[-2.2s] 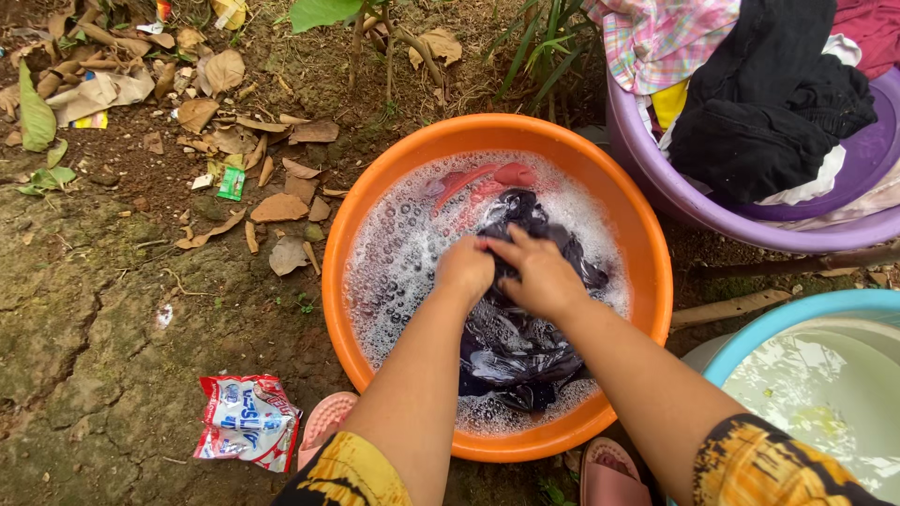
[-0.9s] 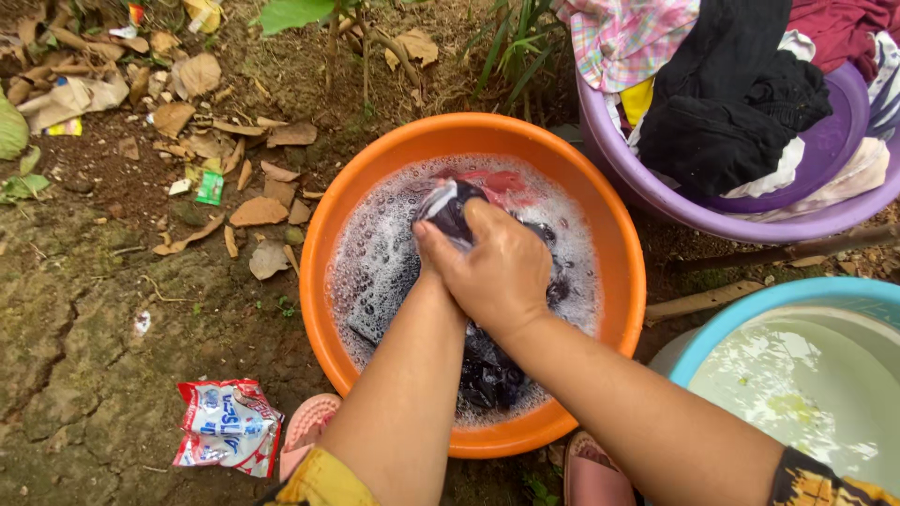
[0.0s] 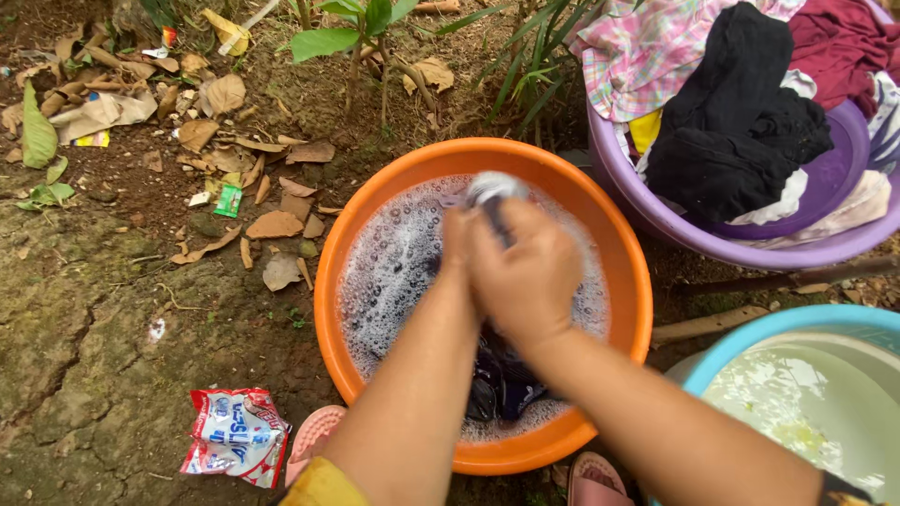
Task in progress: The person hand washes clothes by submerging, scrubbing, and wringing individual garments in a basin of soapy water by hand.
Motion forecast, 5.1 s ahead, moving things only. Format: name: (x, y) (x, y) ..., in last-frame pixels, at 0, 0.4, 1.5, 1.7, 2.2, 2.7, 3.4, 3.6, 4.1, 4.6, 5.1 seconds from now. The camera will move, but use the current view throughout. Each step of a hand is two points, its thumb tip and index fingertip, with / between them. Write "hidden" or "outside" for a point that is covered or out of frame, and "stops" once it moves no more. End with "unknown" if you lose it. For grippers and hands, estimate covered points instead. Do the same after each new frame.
black garment with white pattern: (495, 218) (539, 263) (497, 325) (502, 298) (560, 255) (548, 293) (512, 218) (520, 273) (513, 301) (505, 313) (513, 297)
left hand: (481, 198)/(494, 208) (545, 166)/(523, 195) (490, 311)/(470, 293) (465, 268)/(462, 285) (522, 162)/(547, 176) (536, 169)/(540, 187) (491, 165)/(503, 179) (518, 159)/(529, 169) (500, 223)/(490, 226) (493, 332)/(479, 295) (477, 264)/(478, 275)
right hand: (481, 219)/(492, 224) (588, 153)/(583, 160) (506, 319)/(504, 300) (511, 258)/(506, 250) (558, 164)/(549, 154) (552, 172)/(555, 197) (503, 204)/(521, 230) (542, 164)/(542, 187) (517, 268)/(511, 231) (517, 317)/(495, 296) (517, 263)/(507, 254)

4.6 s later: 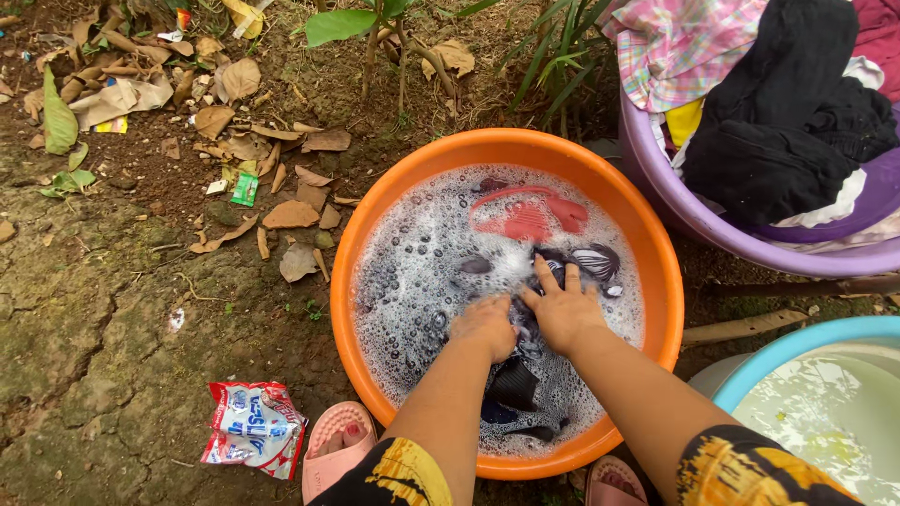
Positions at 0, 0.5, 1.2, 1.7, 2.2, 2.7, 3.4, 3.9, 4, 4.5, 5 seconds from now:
black garment with white pattern: (532, 309) (542, 295) (516, 207) (556, 203) (566, 278) (546, 301) (533, 344) (563, 272) (569, 264) (608, 262) (599, 270)
left hand: (519, 329)/(505, 289) (505, 259)/(504, 269) (483, 165)/(508, 191) (524, 165)/(538, 175) (575, 154)/(586, 157) (527, 258)/(519, 257) (513, 332)/(496, 295) (549, 231)/(551, 215) (553, 182)/(567, 175) (608, 179)/(621, 206) (612, 179)/(623, 192)
right hand: (544, 314)/(522, 291) (548, 259)/(537, 249) (500, 208)/(521, 223) (545, 183)/(555, 199) (599, 147)/(605, 167) (562, 252)/(569, 225) (554, 321)/(559, 314) (603, 181)/(604, 144) (615, 175)/(615, 126) (625, 117)/(626, 149) (631, 103)/(624, 143)

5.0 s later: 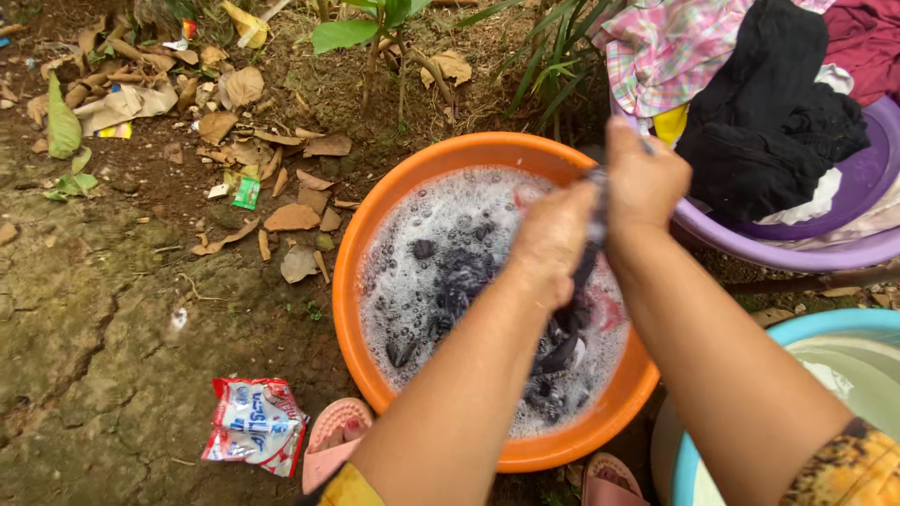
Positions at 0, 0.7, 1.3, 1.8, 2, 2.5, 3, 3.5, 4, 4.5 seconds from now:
black garment with white pattern: (585, 270) (556, 266) (516, 294) (529, 333) (533, 304) (565, 265) (575, 272) (567, 284) (584, 252) (540, 258)
left hand: (595, 185)/(606, 197) (628, 161)/(599, 192) (494, 316)/(494, 276) (514, 341)/(499, 291) (521, 291)/(518, 278) (553, 167)/(565, 172) (561, 191)/(577, 210) (560, 180)/(578, 194) (604, 118)/(626, 158) (532, 228)/(509, 209)
right hand: (611, 115)/(606, 152) (606, 156)/(607, 167) (524, 345)/(502, 300) (524, 333)/(526, 311) (531, 254)/(520, 245) (592, 136)/(585, 138) (593, 125)/(586, 165) (600, 125)/(588, 170) (641, 70)/(631, 91) (564, 198)/(571, 163)

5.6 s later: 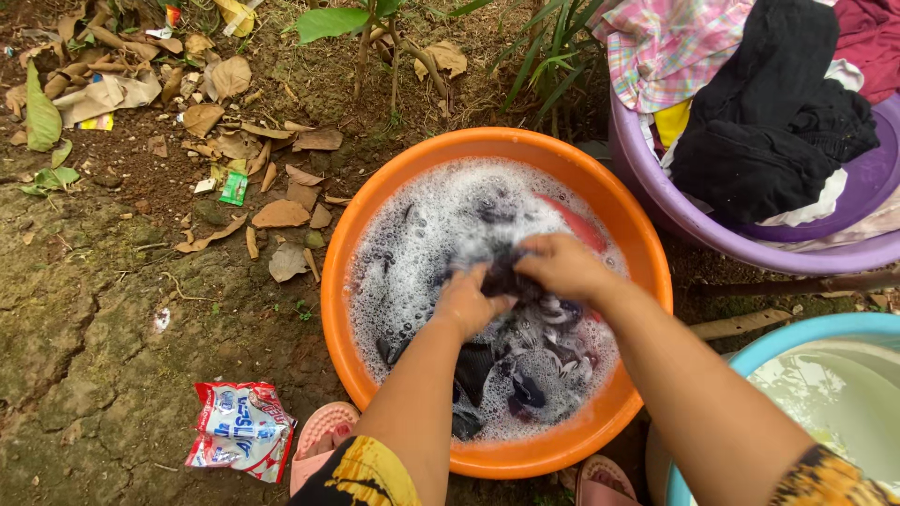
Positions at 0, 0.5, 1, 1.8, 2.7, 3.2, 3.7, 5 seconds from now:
black garment with white pattern: (523, 302) (546, 229) (490, 213) (534, 256) (514, 328) (531, 310) (495, 234) (546, 295)
left hand: (512, 305)/(488, 262) (517, 186)/(524, 184) (450, 154)/(478, 191) (524, 143)/(534, 169) (495, 334)/(493, 302) (505, 258)/(506, 251) (496, 171)/(506, 185) (563, 144)/(569, 169)
right hand: (520, 268)/(510, 265) (593, 112)/(570, 96) (461, 218)/(486, 220) (573, 164)/(581, 174) (537, 325)/(523, 299) (529, 252)/(537, 243) (461, 232)/(486, 247) (582, 121)/(589, 163)

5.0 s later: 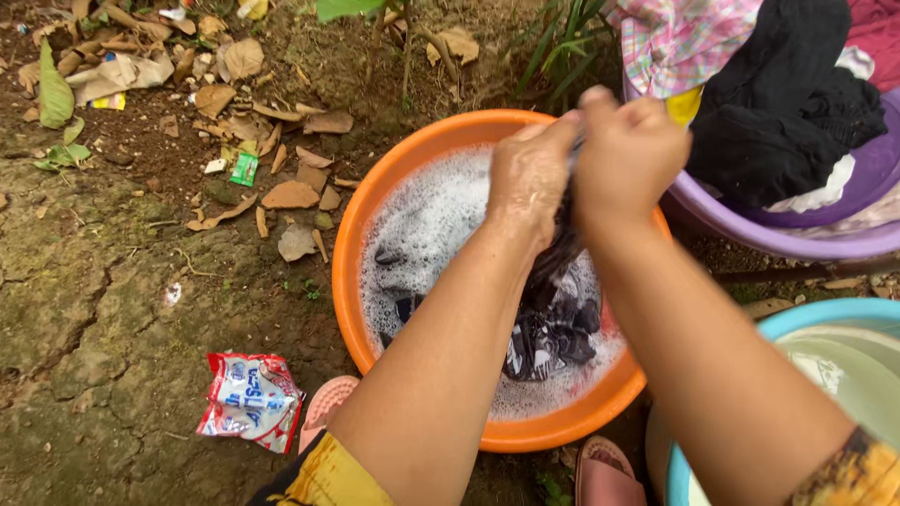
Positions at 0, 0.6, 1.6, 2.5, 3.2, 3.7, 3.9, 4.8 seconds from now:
black garment with white pattern: (555, 267) (547, 257) (547, 222) (529, 293) (530, 305) (539, 264) (550, 271) (535, 298)
left hand: (574, 114)/(580, 141) (571, 91)/(581, 115) (553, 219)/(560, 178) (508, 264)/(493, 225) (503, 290)/(497, 254) (504, 188)/(517, 190) (571, 170)/(582, 180) (521, 165)/(541, 178)
right hand: (594, 91)/(601, 133) (591, 58)/(606, 118) (659, 69)/(657, 35) (508, 259)/(509, 208) (526, 257)/(530, 256) (593, 134)/(577, 114) (575, 151)/(561, 158) (541, 137)/(543, 169)

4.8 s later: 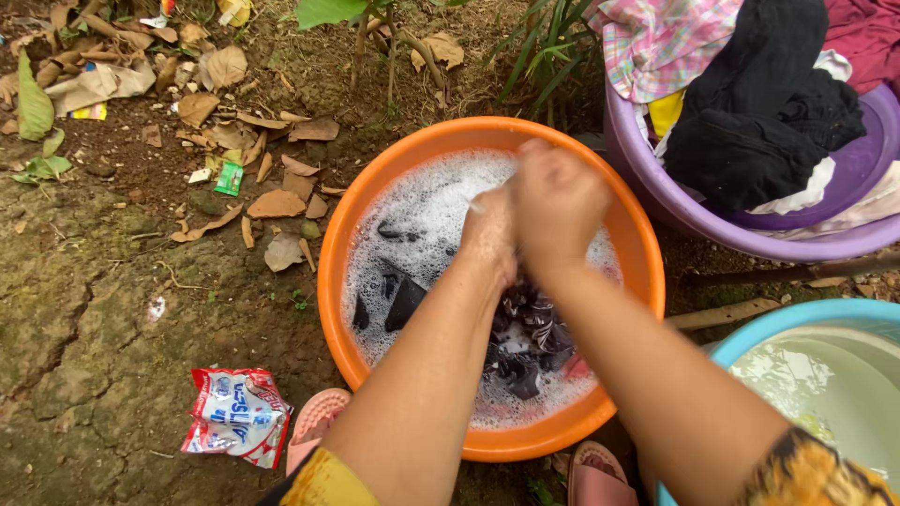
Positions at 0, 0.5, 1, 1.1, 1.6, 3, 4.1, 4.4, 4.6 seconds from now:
black garment with white pattern: (526, 312) (537, 280) (513, 317) (519, 333) (535, 257) (524, 210) (504, 358) (523, 291) (526, 269)
left hand: (512, 177)/(532, 190) (549, 185)/(526, 189) (501, 319)/(490, 287) (511, 325)/(491, 298) (546, 264)/(512, 223) (507, 171)/(511, 196) (478, 332)/(474, 324) (505, 301)/(497, 264) (531, 266)/(526, 240)
right hand: (531, 152)/(533, 183) (554, 198)/(562, 196) (537, 314)/(525, 284) (549, 308)/(539, 288) (566, 127)/(578, 133) (512, 180)/(515, 209) (542, 314)/(543, 298) (521, 229)/(531, 234) (547, 188)/(557, 194)

